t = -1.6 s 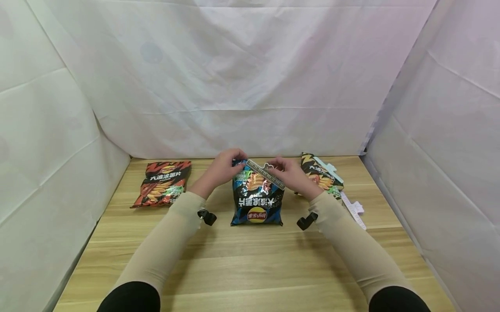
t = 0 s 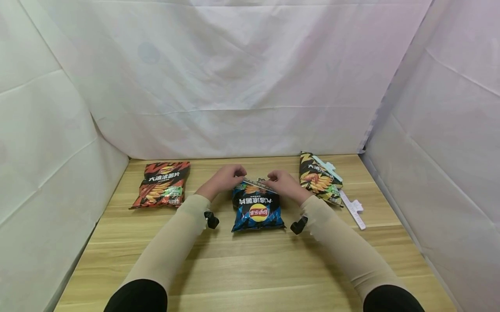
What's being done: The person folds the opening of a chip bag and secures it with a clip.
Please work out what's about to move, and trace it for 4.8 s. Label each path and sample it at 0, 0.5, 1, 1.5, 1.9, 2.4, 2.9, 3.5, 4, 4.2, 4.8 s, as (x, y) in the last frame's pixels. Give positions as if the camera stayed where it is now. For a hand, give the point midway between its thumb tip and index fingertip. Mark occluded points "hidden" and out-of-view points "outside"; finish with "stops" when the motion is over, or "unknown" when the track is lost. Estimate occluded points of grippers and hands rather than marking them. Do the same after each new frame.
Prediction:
blue chip bag with clear clip: (258, 205) (258, 205) (257, 205) (257, 205) (256, 205) (256, 205) (256, 205) (259, 183) (264, 172) stops
left hand: (246, 177) (244, 177) (228, 186) (232, 198) (237, 198) (240, 200) (240, 200) (243, 176) (250, 166) (250, 165) (253, 169)
right hand: (266, 179) (268, 179) (277, 184) (279, 198) (277, 200) (276, 202) (276, 201) (279, 180) (282, 169) stops

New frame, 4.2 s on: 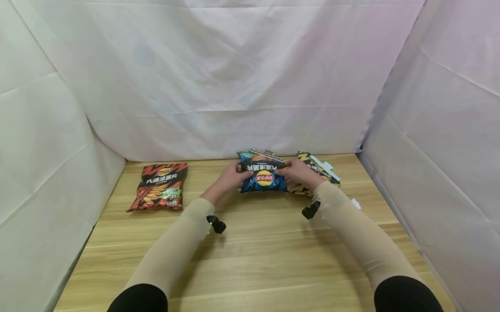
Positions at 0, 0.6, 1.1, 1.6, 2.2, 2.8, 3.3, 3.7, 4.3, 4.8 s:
left hand: (248, 166) (251, 170) (251, 172) (243, 169) (235, 205) (232, 211) (176, 177) (136, 172) (140, 180) (140, 181)
right hand: (280, 168) (282, 171) (280, 177) (284, 166) (281, 202) (278, 208) (279, 210) stops

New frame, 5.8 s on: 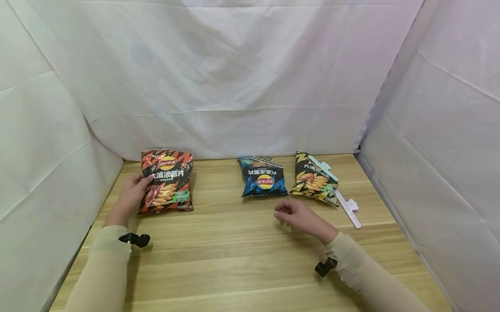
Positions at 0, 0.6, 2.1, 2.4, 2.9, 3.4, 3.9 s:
red and black chip bag: (167, 181) (187, 178) (251, 184) (252, 195) stops
left hand: (150, 174) (172, 170) (238, 181) (241, 193) (239, 190) (239, 177) (250, 180)
right hand: (276, 214) (275, 214) (282, 209) (283, 209) (281, 207) (279, 194) (277, 191)

